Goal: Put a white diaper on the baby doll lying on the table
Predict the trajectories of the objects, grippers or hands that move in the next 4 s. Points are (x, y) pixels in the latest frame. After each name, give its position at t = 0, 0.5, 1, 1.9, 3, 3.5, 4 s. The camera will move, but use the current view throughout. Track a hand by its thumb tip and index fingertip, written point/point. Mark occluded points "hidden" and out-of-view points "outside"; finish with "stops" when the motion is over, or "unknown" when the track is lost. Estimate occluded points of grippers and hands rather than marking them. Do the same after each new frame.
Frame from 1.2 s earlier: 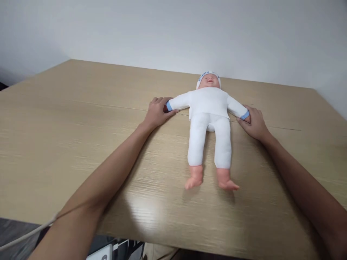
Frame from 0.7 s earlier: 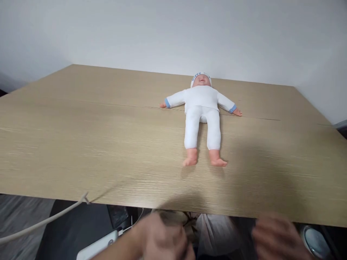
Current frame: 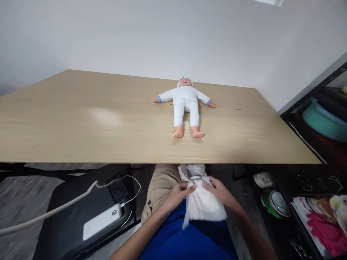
white diaper: (200, 194) (189, 177) (187, 175) (184, 164) (184, 135) (184, 127) (185, 119)
left hand: (200, 187)/(198, 193) (182, 181)/(183, 179) (182, 180)/(177, 177) (181, 130)/(200, 127) (193, 99)/(195, 98) (189, 95)/(190, 90) (190, 98)/(191, 93)
right hand: (201, 184)/(200, 183) (196, 185)/(200, 179) (196, 170)/(195, 160) (180, 156)/(179, 144) (173, 125)/(176, 116) unknown

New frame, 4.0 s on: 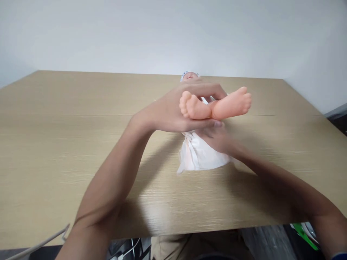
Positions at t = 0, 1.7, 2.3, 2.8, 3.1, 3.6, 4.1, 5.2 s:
baby doll in white outfit: (200, 104) (196, 113) (195, 113) (188, 125) stops
white diaper: (202, 147) (201, 148) (201, 148) (199, 147) (197, 140) (193, 111) (192, 114) (194, 133)
left hand: (223, 127)/(223, 115) (183, 157)/(185, 146) (172, 160)/(186, 156) (191, 165)/(189, 153) (182, 137)/(185, 136) (181, 91)/(180, 100) (183, 90)/(181, 103) (211, 115)/(207, 112)
right hand: (199, 133)/(197, 129) (227, 141)/(215, 138) (228, 145)/(215, 145) (213, 166)/(209, 142) (218, 138)/(213, 140) (205, 98)/(207, 104) (202, 95)/(201, 103) (217, 127)/(220, 126)

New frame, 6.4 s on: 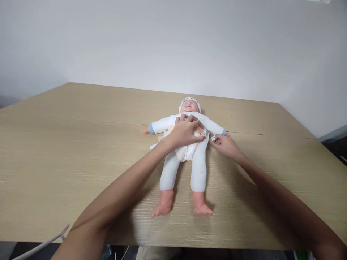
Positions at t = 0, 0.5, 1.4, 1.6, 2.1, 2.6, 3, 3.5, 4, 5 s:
left hand: (204, 137)/(201, 130) (204, 138)/(201, 129) (202, 138)/(201, 125) (198, 134)/(197, 122) (162, 140)/(157, 139) (160, 141)/(154, 148) (160, 128)/(155, 139) (175, 119)/(175, 133) (176, 127)/(175, 125) (184, 159)/(174, 162)
right hand: (208, 141)/(214, 144) (213, 137)/(220, 145) (203, 146)/(198, 131) (204, 148)/(198, 131) (197, 135)/(193, 121) (170, 125)/(166, 125) (167, 137)/(176, 144) (176, 123)/(184, 131) (183, 127)/(188, 126) (194, 164)/(192, 158)

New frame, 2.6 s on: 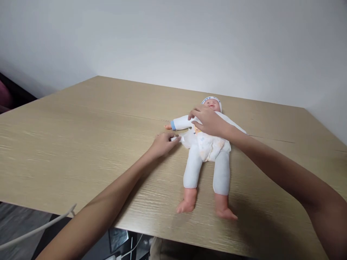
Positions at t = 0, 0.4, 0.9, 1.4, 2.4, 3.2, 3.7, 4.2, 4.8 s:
left hand: (181, 138)/(174, 144) (185, 125)/(179, 135) (201, 117)/(199, 131) (198, 125)/(196, 123) (205, 159)/(195, 160) (203, 157)/(195, 158) (201, 159)/(193, 149) (206, 156)/(205, 150) (207, 151)/(203, 156)
right hand: (193, 123)/(189, 123) (190, 134)/(198, 142) (202, 121)/(207, 130) (207, 126)/(212, 126) (214, 164)/(212, 158) (212, 166)/(215, 156) (216, 162)/(221, 158) (214, 160)/(218, 163) (212, 158)/(210, 158)

